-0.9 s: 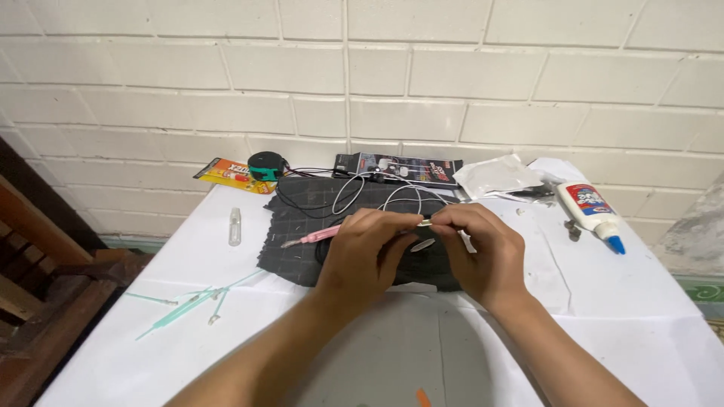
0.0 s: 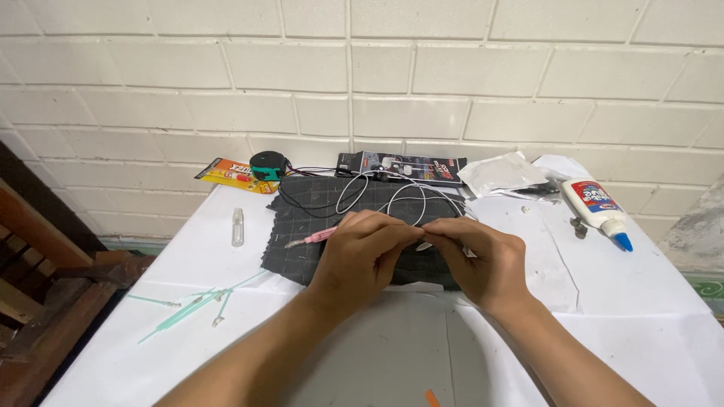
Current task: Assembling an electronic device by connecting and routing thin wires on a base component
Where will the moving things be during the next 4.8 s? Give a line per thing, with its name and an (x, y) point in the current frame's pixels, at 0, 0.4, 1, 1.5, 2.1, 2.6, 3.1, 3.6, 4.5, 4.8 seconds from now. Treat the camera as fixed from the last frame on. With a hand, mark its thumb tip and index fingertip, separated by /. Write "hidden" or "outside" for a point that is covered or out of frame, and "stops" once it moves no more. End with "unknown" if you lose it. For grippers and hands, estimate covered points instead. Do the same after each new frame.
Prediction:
left hand: (406, 236)/(420, 233) (408, 236)/(416, 231) (406, 240)/(412, 237) (406, 233)/(413, 230) (409, 242)/(414, 235) (409, 241)/(412, 235) (408, 238)/(412, 233) (408, 240)/(413, 240) (347, 230)/(379, 210) (346, 214)/(345, 211)
right hand: (431, 233)/(426, 230) (430, 235)/(425, 233) (424, 239)/(417, 237) (422, 236)/(420, 235) (421, 239)/(417, 242) (423, 239)/(419, 241) (422, 240)/(417, 242) (420, 258)/(419, 245) (494, 191)/(495, 189) (480, 196)/(482, 194)

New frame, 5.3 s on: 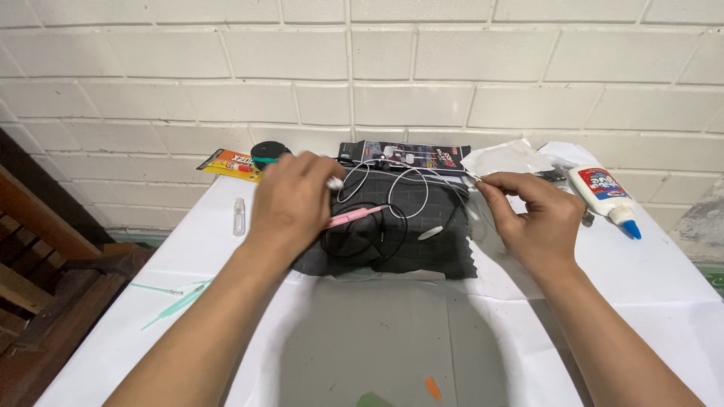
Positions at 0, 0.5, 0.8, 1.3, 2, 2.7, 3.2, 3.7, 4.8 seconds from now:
white wired earphones: (407, 183) (408, 186) (408, 186) (411, 188) (417, 168) (449, 191) (442, 181) (422, 175) (433, 186)
left hand: (325, 183)/(337, 178) (302, 165)/(275, 123) (310, 182)/(267, 127) (375, 197)/(378, 172) (403, 89)/(410, 94) (466, 163)/(464, 179) (374, 165)/(374, 165) (308, 135)/(305, 145) (430, 272)/(459, 246)
right hand: (485, 182)/(485, 179) (487, 179)/(488, 175) (486, 180)/(487, 176) (484, 181)/(484, 178) (530, 159)/(532, 155) (557, 178)/(558, 182) (561, 196)/(556, 185) (615, 168)/(618, 162) (605, 171)/(607, 168)

